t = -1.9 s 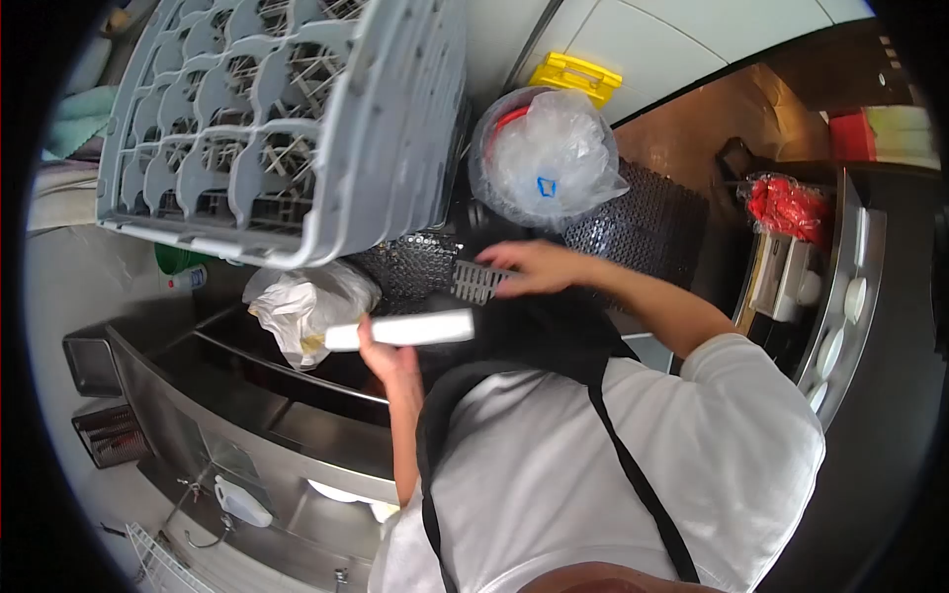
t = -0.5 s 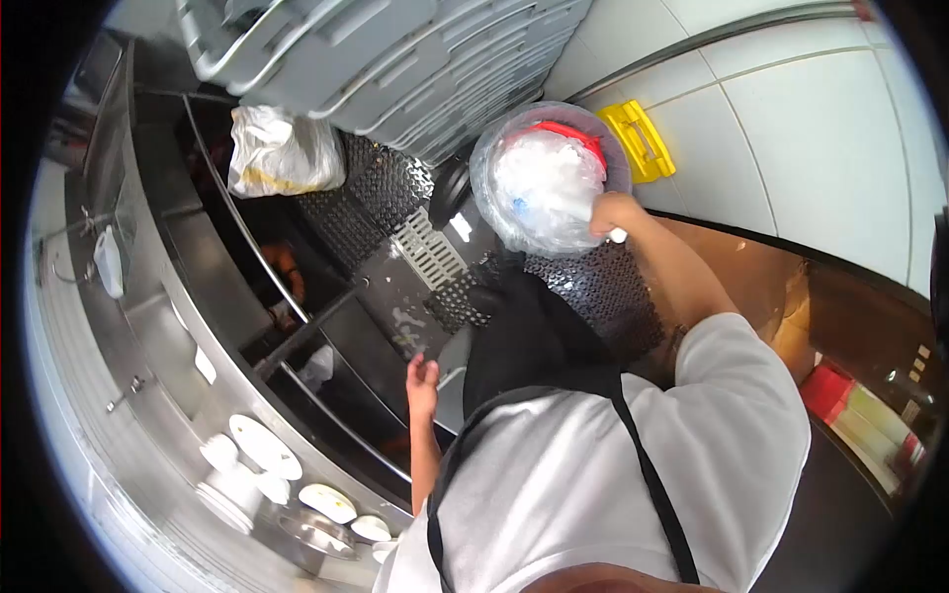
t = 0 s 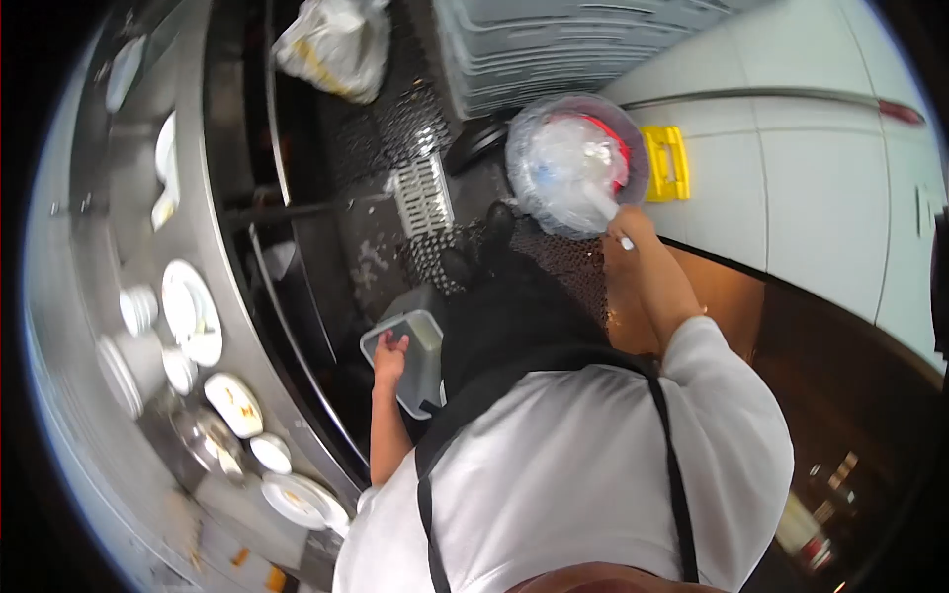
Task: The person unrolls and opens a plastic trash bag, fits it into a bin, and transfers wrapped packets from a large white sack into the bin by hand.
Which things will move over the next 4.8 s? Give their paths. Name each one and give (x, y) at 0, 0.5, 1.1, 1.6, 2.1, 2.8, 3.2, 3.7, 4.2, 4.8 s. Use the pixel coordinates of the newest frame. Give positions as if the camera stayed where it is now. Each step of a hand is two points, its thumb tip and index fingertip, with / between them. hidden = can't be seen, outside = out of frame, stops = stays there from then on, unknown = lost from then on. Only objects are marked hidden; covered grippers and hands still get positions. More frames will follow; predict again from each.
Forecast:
roll of white plastic bags: (608, 212) (494, 289) (520, 369) (528, 493) (524, 529) (526, 533) (533, 539) (520, 530) (531, 537) (579, 557)
translucent plastic trash bag: hidden hidden hidden hidden (529, 543) (540, 520) (544, 497) (526, 439) (509, 412) (556, 526)
left hand: (406, 338)/(389, 332) (482, 292)/(486, 267) (516, 374)/(513, 348) (519, 500)/(502, 475) (515, 547)/(502, 530) (520, 549)/(495, 528) (519, 550)/(506, 540) (513, 541)/(504, 528) (518, 551)/(509, 536) (607, 558)/(569, 561)
right hand: (614, 231)/(622, 219) (529, 286)/(516, 289) (533, 356)/(527, 350) (526, 486)/(528, 476) (532, 547)/(524, 540) (575, 503)/(540, 495) (642, 345)/(574, 327) outside outside (392, 545)/(352, 496)

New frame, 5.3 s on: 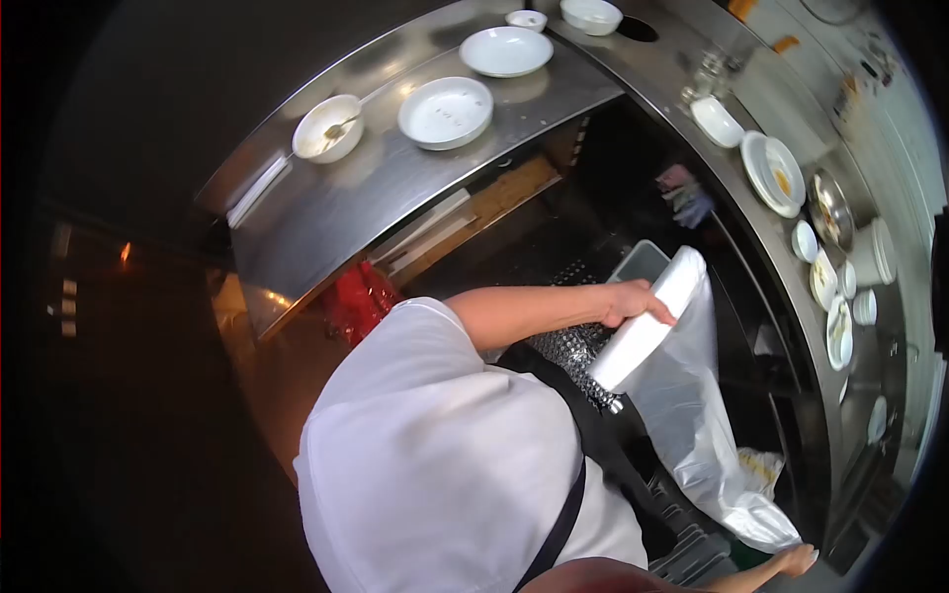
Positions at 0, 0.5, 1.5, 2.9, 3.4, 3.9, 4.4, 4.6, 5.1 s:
roll of white plastic bags: (648, 319) (573, 242) (552, 197) (528, 267) (522, 276) (552, 261) (643, 279) (665, 284) (702, 303)
translucent plastic trash bag: (701, 430) (712, 330) (695, 335) (598, 341) (595, 346) (657, 347) (681, 393) (683, 404) (700, 383)
left hand: (666, 324)/(667, 315) (586, 224)/(605, 229) (537, 171)/(536, 167) (527, 270)/(529, 267) (516, 285)/(520, 277) (554, 253)/(556, 260) (654, 254)/(653, 275) (678, 260)/(676, 272) (724, 285)/(723, 301)
right hand: (814, 545)/(810, 550) (838, 473)/(831, 475) (846, 461)/(841, 466) (716, 494)/(712, 503) (723, 489)/(722, 503) (772, 525)/(767, 534) (716, 506)/(717, 513) (712, 499)/(713, 508) (747, 376)/(759, 363)

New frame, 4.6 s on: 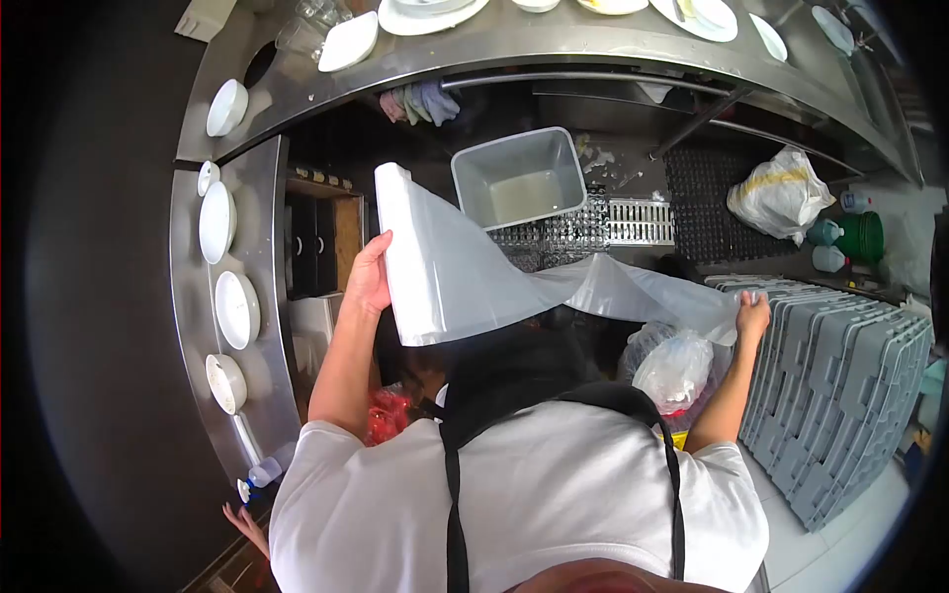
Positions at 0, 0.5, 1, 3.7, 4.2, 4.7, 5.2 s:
roll of white plastic bags: (406, 255) (423, 251) (402, 240) hidden hidden (439, 13) (408, 171)
translucent plastic trash bag: (578, 285) (515, 304) (480, 290) hidden hidden (563, 295) (538, 233)
left hand: (386, 230)/(409, 228) (414, 214)/(446, 214) (369, 188)/(419, 183) unknown
right hand: (745, 290)/(758, 293) (560, 236)/(578, 190) (416, 189)/(432, 167) unknown

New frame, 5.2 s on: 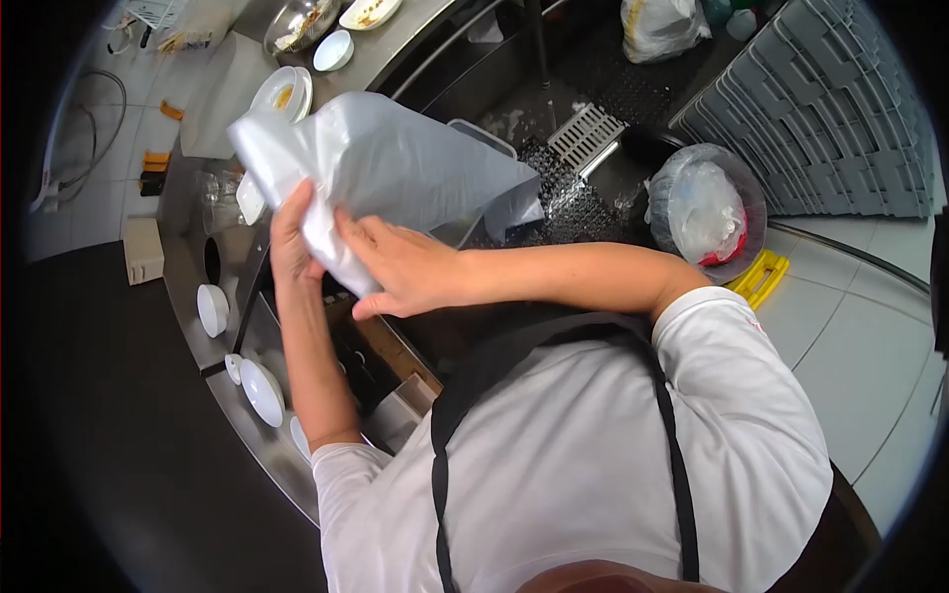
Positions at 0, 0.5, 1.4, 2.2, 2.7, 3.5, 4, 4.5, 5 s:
roll of white plastic bags: (304, 205) (248, 274) (368, 339) (220, 325) (286, 313) (369, 292) (350, 306) (357, 305) (407, 318)
translucent plastic trash bag: (423, 170) (394, 279) (427, 298) (396, 205) (422, 173) (477, 177) (507, 176) (446, 164) (518, 186)
left hand: (302, 186)/(314, 173) (229, 260)/(264, 230) (327, 319)/(374, 295) (201, 313)/(222, 292) (257, 287)/(281, 261) (342, 281)/(367, 264) (325, 298)/(339, 271) (334, 307)/(353, 283) (401, 314)/(411, 287)
right hand: (361, 311)/(346, 222) (380, 245)/(347, 211) (431, 223)/(439, 221) (529, 150)/(527, 142) (571, 63)/(573, 74) (621, 16)/(627, 29) (613, 31)/(622, 23) (617, 7)/outside outside

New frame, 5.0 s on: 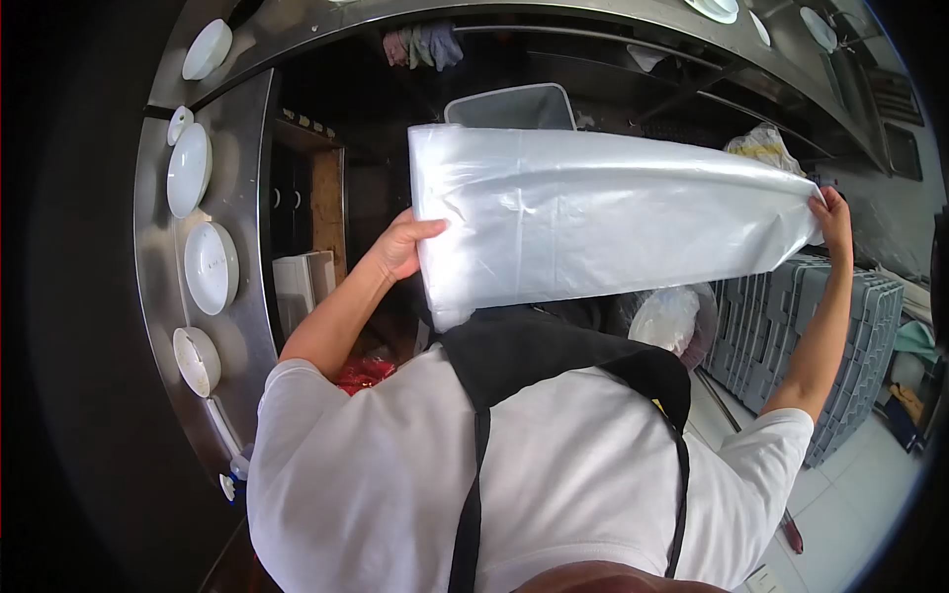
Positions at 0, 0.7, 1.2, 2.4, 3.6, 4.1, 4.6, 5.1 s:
roll of white plastic bags: (436, 227) (422, 232) (381, 191) (501, 168) (866, 204) (889, 167) (907, 171) (908, 193)
translucent plastic trash bag: (623, 212) (607, 189) (669, 189) (739, 279) (826, 228) (871, 179) (883, 171) (892, 196)
left hand: (441, 221)/(458, 200) (422, 221)/(448, 209) (372, 166)/(398, 159) (498, 128)/(511, 137) (871, 217)/(866, 209) (888, 167)/(886, 171) (906, 176)/(903, 169) (907, 198)/(903, 192)
right hand: (812, 201)/(812, 201) (817, 195)/(815, 193) (835, 178)/(818, 180) (815, 288)/(788, 290) (840, 205)/(841, 220) (885, 173)/(876, 171) (893, 174)/(898, 184) (897, 194)/(900, 199)

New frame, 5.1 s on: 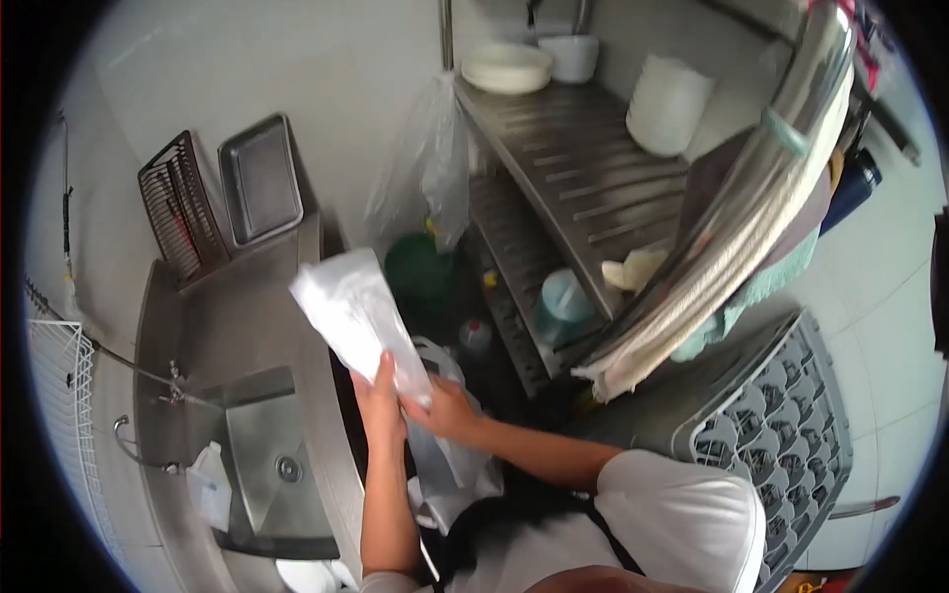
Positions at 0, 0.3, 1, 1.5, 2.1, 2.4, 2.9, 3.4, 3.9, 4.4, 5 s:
roll of white plastic bags: (360, 329) (337, 314) outside outside hidden hidden hidden hidden hidden hidden hidden
translucent plastic trash bag: (449, 467) (436, 382) (340, 151) (354, 61) (332, 335) (318, 399) (351, 532) (461, 548) outside outside outside
left hand: (386, 355)/(369, 342) (360, 355)/(336, 338) (312, 480)/(296, 474) (314, 480)/(305, 476) (328, 407)/(252, 372) (302, 429)/(287, 409) (296, 524)/(308, 505) outside/(408, 585) outside outside outside
right hand: (407, 402)/(408, 377) (393, 385)/(391, 359) outside outside (207, 262)/(233, 248) (281, 259)/(286, 223) (468, 499)/(470, 453) (499, 500)/(475, 497) outside outside outside

